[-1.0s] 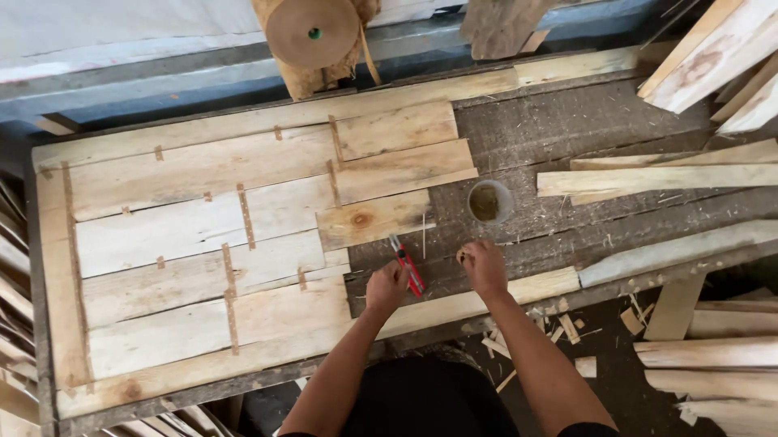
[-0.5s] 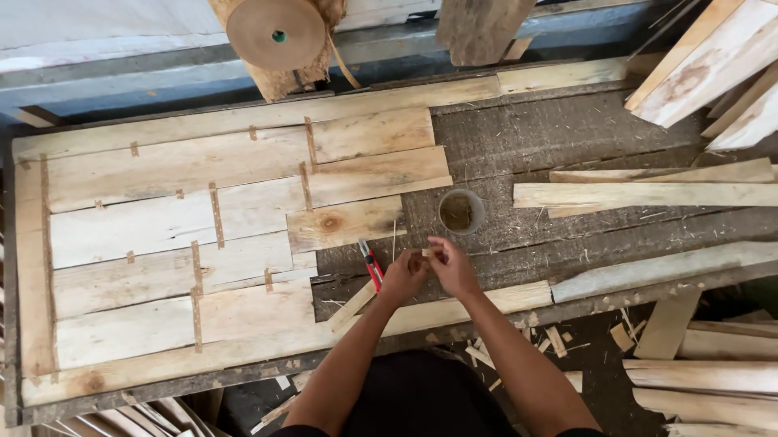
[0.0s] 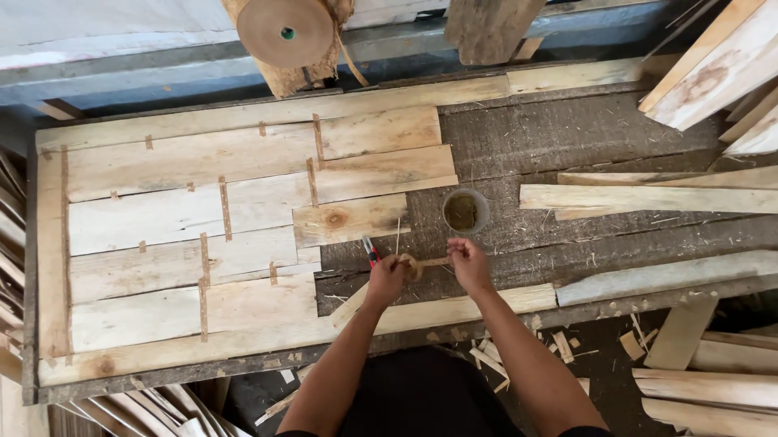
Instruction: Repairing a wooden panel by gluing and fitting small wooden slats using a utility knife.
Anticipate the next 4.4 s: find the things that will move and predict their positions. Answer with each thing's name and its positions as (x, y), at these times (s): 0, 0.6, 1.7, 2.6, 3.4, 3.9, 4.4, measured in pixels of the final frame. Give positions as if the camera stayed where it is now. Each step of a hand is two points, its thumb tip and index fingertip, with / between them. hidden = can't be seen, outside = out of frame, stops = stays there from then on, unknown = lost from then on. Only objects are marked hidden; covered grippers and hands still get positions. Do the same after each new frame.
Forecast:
strip of brown paper tape: (428, 262) (410, 265) (417, 242) (417, 260) (433, 245) (434, 244) (440, 246)
left hand: (404, 262)/(408, 262) (404, 263)/(408, 256) (377, 244)/(380, 246) (405, 260)/(403, 250) (418, 269)/(427, 254) (434, 245)/(434, 240) (440, 246)/(442, 243)
right hand: (452, 249)/(448, 240) (408, 256)/(405, 255) (457, 249)/(450, 245) (424, 253)/(422, 253) (447, 237)/(439, 229) (443, 236)/(439, 233) (442, 232)/(441, 230)

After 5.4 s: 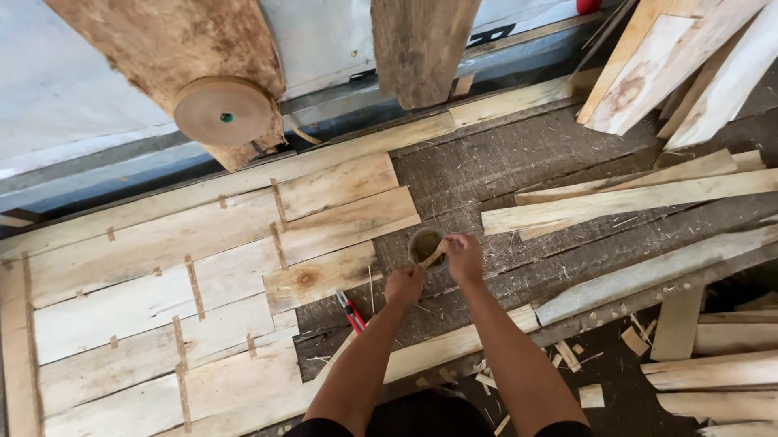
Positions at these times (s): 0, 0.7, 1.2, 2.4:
right hand: (447, 240)/(449, 237) (424, 257)/(462, 225) (420, 259)/(463, 224) (424, 257)/(457, 227)

